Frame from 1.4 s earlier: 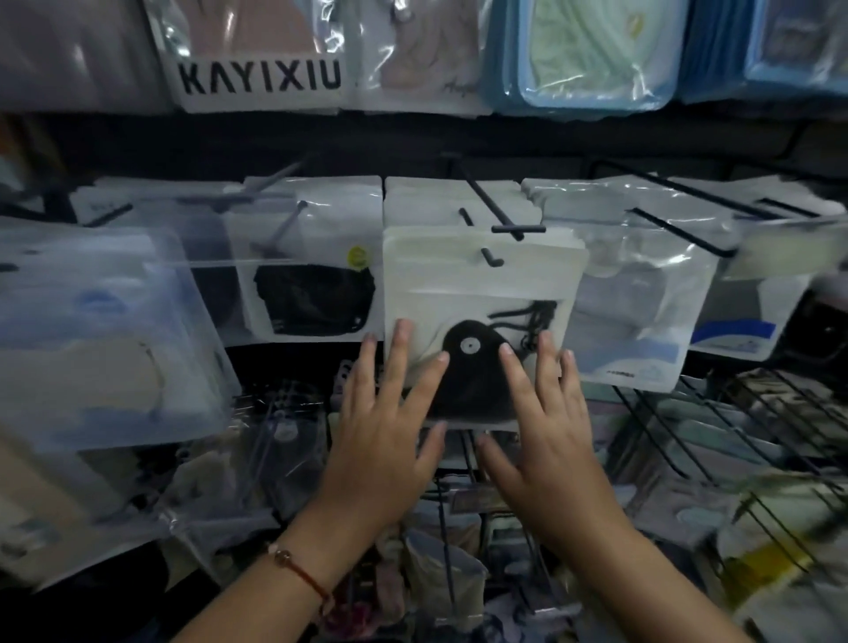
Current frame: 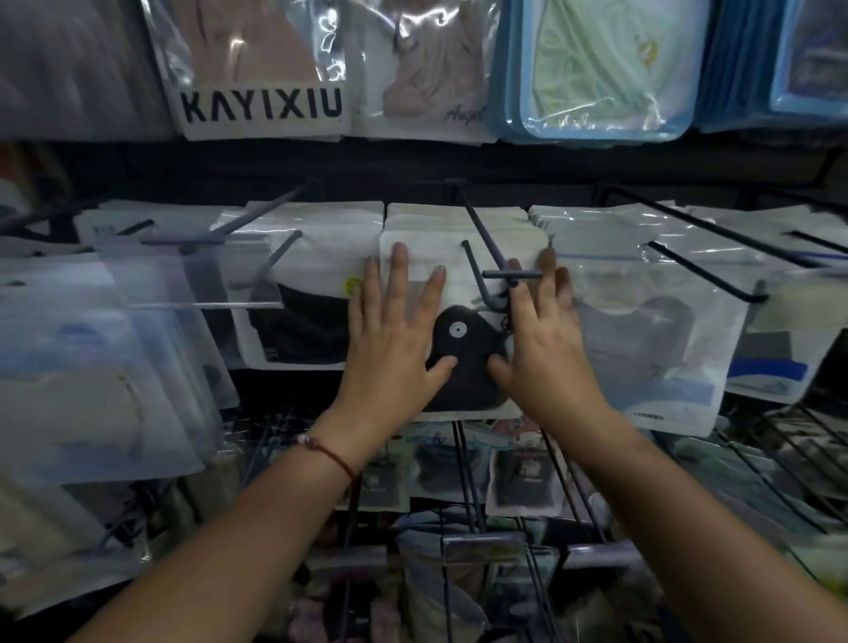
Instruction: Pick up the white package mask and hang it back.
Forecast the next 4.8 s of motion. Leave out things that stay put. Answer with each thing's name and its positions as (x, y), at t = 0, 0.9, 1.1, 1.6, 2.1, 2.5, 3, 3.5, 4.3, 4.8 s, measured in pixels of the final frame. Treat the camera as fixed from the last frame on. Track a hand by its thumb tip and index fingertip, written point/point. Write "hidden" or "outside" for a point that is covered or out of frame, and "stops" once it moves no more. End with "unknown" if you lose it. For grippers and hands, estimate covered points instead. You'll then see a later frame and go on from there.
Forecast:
pale blue packages of beige masks: (80, 369) (80, 369) (80, 369) (80, 369) (80, 369) (80, 369) (54, 370) (117, 332) (155, 316) (146, 315)
left hand: (453, 358)/(435, 267) (446, 410)/(429, 332) (452, 425)/(435, 349) (393, 517)/(360, 426) (95, 583)/(78, 493) outside (86, 471)/(76, 387) (106, 394)/(78, 327) (146, 353)/(111, 292) (155, 376)/(129, 313)
right hand: (492, 360)/(516, 265) (489, 429)/(497, 342) (493, 451)/(503, 360) (454, 516)/(468, 414) (138, 638)/(186, 485) outside (52, 479)/(80, 380) (135, 386)/(171, 310) (166, 358)/(199, 280) (169, 395)/(191, 309)

